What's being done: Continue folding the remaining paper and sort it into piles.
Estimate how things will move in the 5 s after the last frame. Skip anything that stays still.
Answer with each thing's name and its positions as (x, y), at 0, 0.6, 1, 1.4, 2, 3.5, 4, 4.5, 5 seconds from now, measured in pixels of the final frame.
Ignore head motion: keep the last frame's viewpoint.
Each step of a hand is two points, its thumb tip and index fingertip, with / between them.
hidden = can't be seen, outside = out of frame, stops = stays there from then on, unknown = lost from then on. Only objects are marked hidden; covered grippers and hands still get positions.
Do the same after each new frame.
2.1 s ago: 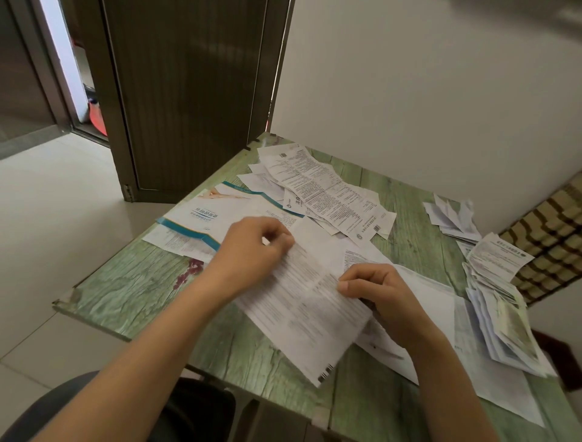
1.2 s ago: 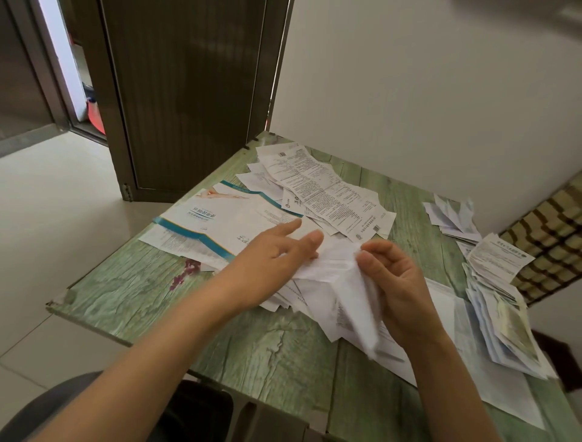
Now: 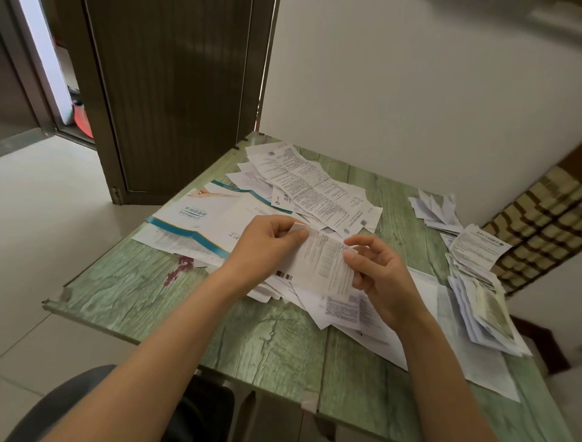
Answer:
white leaflet with barcode: (318, 262) (500, 301) (491, 305) stops
small densely printed leaflet: (343, 309) (343, 309) (343, 309) (343, 309) (358, 279) (331, 240) (345, 225) (352, 225) (350, 223)
left hand: (306, 227)/(311, 238) (368, 260)/(375, 266) (356, 262)/(368, 267) (340, 254)/(347, 241) (327, 242)/(335, 232) (320, 223)/(326, 226) (332, 235)/(332, 233) (281, 206)/(289, 196) (343, 247)/(339, 250)
right hand: (343, 257)/(344, 248) (529, 324)/(525, 314) (503, 322)/(508, 317) (471, 307)/(471, 294) (346, 313)/(340, 283) (342, 242)/(339, 245) (328, 251)/(329, 234) (341, 252)/(343, 239) (339, 250)/(339, 234)

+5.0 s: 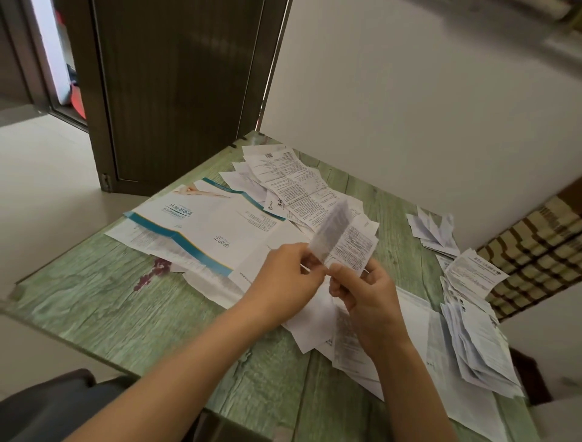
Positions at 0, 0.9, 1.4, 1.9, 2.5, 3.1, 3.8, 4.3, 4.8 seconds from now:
small densely printed leaflet: (344, 240) (320, 242) (339, 264) (509, 299) (479, 341) (488, 348) stops
small yellowish printed slip: (350, 346) (350, 346) (350, 346) (350, 346) (350, 346) (354, 323) (364, 302) (348, 279) (349, 286)
left hand: (334, 265)/(330, 267) (307, 242)/(307, 243) (323, 263)/(325, 264) (362, 303)/(371, 304) (355, 303)/(366, 305) (330, 279)/(342, 273) (336, 267)/(339, 262) (342, 275)/(335, 280) (341, 277)/(330, 286)
right hand: (329, 266)/(331, 249) (327, 273)/(335, 250) (381, 242)/(368, 234) (528, 321)/(529, 312) (516, 338)/(510, 336) (338, 339)/(361, 283) (370, 308)/(365, 320) (347, 269)/(338, 266) (348, 281)/(345, 271)

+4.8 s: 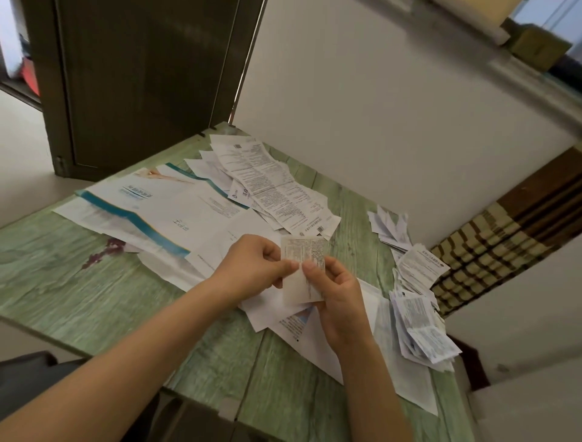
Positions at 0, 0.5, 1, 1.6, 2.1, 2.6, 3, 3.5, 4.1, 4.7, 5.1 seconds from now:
small yellowish printed slip: (304, 270) (299, 283) (294, 298) (285, 314) (256, 247) (277, 294) (292, 274) (442, 296) (419, 322) (422, 323) (426, 323)
printed sheet with blank white back: (268, 305) (268, 305) (268, 305) (268, 305) (268, 305) (268, 305) (268, 305) (268, 305) (268, 305) (307, 280) (285, 267)
left hand: (297, 262)/(287, 270) (294, 267)/(293, 268) (296, 264)/(294, 266) (292, 264)/(290, 270) (247, 203)/(248, 208) (274, 252)/(273, 262) (257, 232)/(260, 238) (297, 251)/(311, 254) (296, 262)/(309, 263) (316, 304)/(300, 249) (306, 301)/(287, 282)
right hand: (302, 265)/(301, 256) (302, 268)/(296, 262) (290, 271)/(291, 270) (290, 276)/(282, 282) (305, 275)/(297, 276) (290, 277)/(289, 283) (311, 266)/(311, 272) (469, 298)/(468, 294) (409, 322)/(439, 322) (409, 286)/(412, 274) (338, 286)/(332, 274)

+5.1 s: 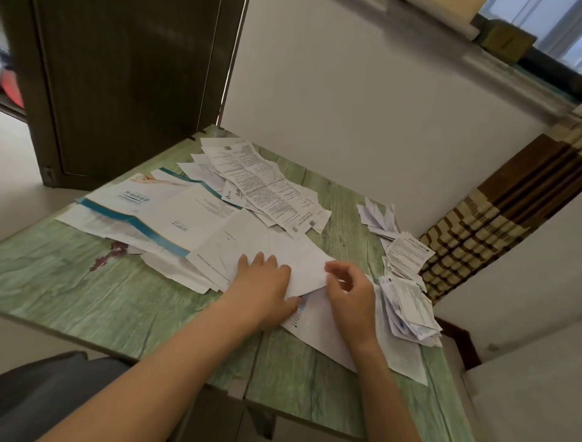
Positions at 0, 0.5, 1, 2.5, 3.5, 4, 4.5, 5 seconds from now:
printed sheet with blank white back: (280, 257) (296, 214) (288, 258) (285, 303) (297, 267) (294, 268) (293, 267) (287, 271)
left hand: (301, 289)/(283, 274) (274, 215)/(291, 224) (277, 228)/(286, 230) (280, 254)/(271, 269) (273, 261)/(272, 273) (273, 268)/(275, 264) (276, 260)/(267, 268) (273, 239)/(280, 257)
right hand: (331, 274)/(324, 263) (361, 227)/(345, 227) (311, 255)/(303, 241) (318, 254)/(295, 255) (313, 260)/(304, 255) (302, 269)/(299, 254) (305, 263)/(296, 252) (298, 277)/(298, 279)

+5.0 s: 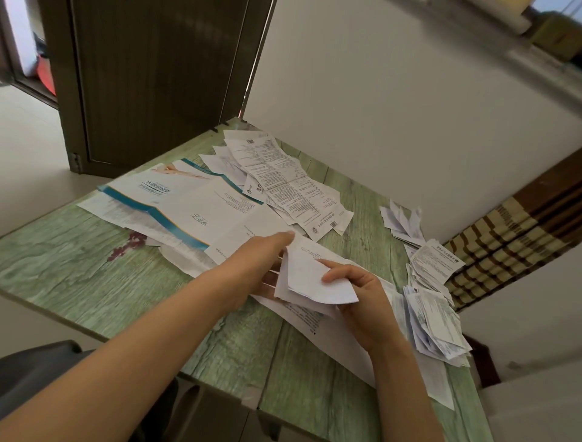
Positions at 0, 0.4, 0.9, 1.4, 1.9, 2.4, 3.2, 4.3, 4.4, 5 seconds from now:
printed sheet with blank white back: (314, 278) (308, 280) (315, 265) (451, 262) (436, 319) (447, 313) stops
long brochure with teal stripes: (247, 231) (247, 231) (247, 231) (247, 231) (247, 231) (247, 231) (247, 231) (270, 241) (271, 241) (273, 245)
left hand: (297, 240)/(302, 259) (295, 250)/(288, 264) (293, 235)/(297, 235) (292, 246)/(305, 247) (293, 257)/(307, 254) (301, 262)/(307, 251) (299, 321)/(293, 265) (276, 307)/(282, 277) (280, 304)/(289, 273) (304, 321)/(289, 270)
right hand: (320, 281)/(322, 285) (336, 272)/(316, 265) (335, 268)/(331, 259) (471, 287)/(482, 262) (433, 334)/(447, 323) (425, 306)/(421, 293) (338, 275)/(335, 261) (436, 268)/(414, 249) (442, 274)/(426, 263) (323, 250)/(314, 227)

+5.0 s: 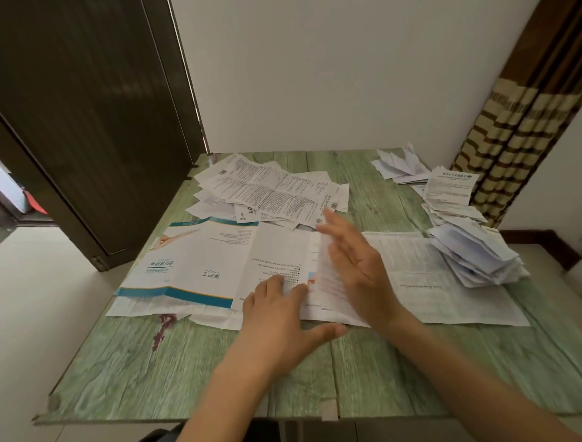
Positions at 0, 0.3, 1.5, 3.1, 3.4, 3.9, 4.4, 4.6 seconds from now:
long brochure with teal stripes: (280, 265) (279, 265) (266, 233) (275, 211) (260, 217) (254, 215) (276, 235) (250, 248)
left hand: (343, 317)/(310, 274) (333, 309)/(306, 261) (236, 260)/(236, 207) (252, 291)/(288, 227) (244, 223)/(294, 212) (226, 231)/(246, 213) (247, 241)/(265, 230) (252, 227)/(276, 217)
right hand: (329, 244)/(310, 228) (330, 266)/(351, 237) (347, 242)/(339, 230) (297, 227)/(277, 211) (285, 245)/(272, 216) (347, 185)/(304, 194) (329, 204)/(294, 202) (268, 252)/(259, 217)

